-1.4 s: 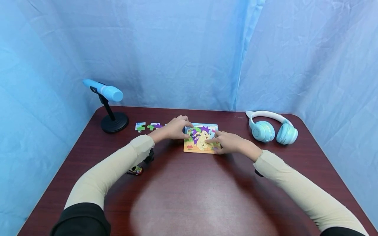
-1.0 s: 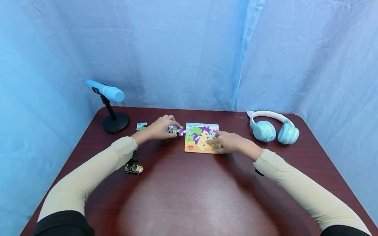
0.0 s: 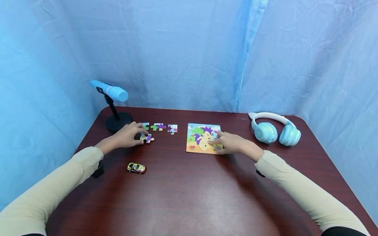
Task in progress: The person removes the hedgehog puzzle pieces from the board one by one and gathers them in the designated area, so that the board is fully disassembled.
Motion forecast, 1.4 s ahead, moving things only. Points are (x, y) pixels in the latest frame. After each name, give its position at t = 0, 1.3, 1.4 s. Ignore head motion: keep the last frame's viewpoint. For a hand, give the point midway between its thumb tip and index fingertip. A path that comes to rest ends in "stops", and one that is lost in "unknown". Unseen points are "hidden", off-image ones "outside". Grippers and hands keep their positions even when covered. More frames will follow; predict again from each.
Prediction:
left hand: (150, 138) (153, 134) (158, 132)

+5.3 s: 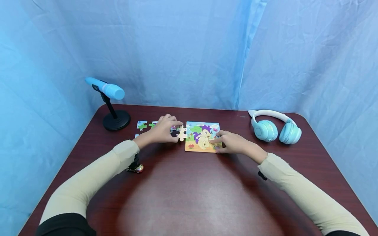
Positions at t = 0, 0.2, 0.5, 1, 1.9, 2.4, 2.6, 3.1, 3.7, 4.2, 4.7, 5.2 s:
cream hedgehog torso puzzle piece: (181, 134) (171, 135) (160, 136) (156, 138) stops
left hand: (185, 131) (175, 132) (164, 133) (160, 136) (158, 136) (158, 137) (158, 137) (173, 133) (201, 137) (209, 137) (213, 138) (212, 139)

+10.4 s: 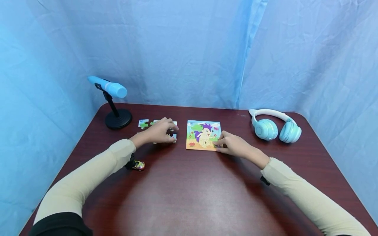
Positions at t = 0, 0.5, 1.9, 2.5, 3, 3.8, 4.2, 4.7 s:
orange and green corner puzzle piece: (193, 143) (193, 143) (193, 143) (193, 143) (192, 142) (192, 140) (183, 139) (156, 141)
left hand: (180, 135) (194, 138) (199, 140) (198, 141) (198, 141) (199, 141) (188, 140) (161, 141)

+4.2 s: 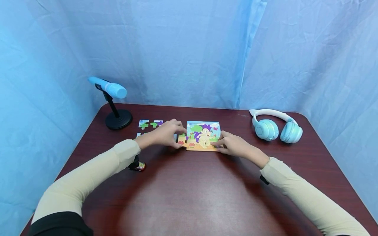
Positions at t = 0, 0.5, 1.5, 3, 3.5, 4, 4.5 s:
orange and green corner puzzle piece: (182, 140) (156, 141) (140, 149) (139, 148) stops
left hand: (188, 140) (161, 141) (146, 149) (144, 148) (146, 146) (164, 139) (193, 141)

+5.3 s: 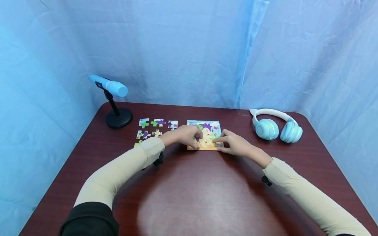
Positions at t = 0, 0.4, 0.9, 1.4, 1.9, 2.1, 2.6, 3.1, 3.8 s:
cream and orange edge puzzle piece: (204, 143) (204, 143) (204, 143) (204, 142) (205, 142) (204, 141) (202, 140) (176, 140) (158, 146)
left hand: (203, 143) (204, 144) (204, 144) (204, 143) (205, 143) (206, 143) (202, 140) (177, 139) (159, 146)

